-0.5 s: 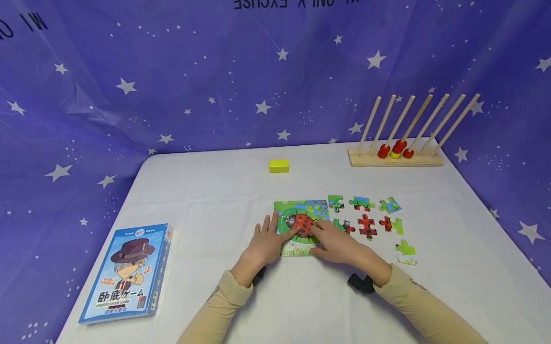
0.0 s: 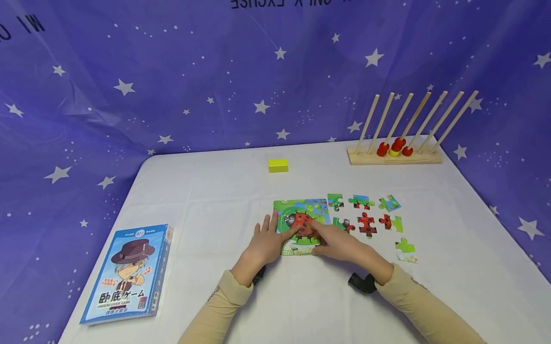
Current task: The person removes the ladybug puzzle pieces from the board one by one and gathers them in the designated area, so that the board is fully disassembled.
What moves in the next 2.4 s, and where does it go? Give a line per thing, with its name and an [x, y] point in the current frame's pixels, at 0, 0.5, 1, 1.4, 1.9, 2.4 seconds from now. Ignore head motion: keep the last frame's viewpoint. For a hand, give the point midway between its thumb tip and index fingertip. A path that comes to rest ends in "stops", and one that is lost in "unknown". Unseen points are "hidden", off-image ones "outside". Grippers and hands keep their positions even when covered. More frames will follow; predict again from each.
green and white grass-patterned puzzle piece: [307, 244] [346, 246] [374, 253] [375, 255] [376, 252] [377, 250]
right hand: [310, 245] [352, 245] [381, 252] [380, 252] [331, 238] [293, 242]

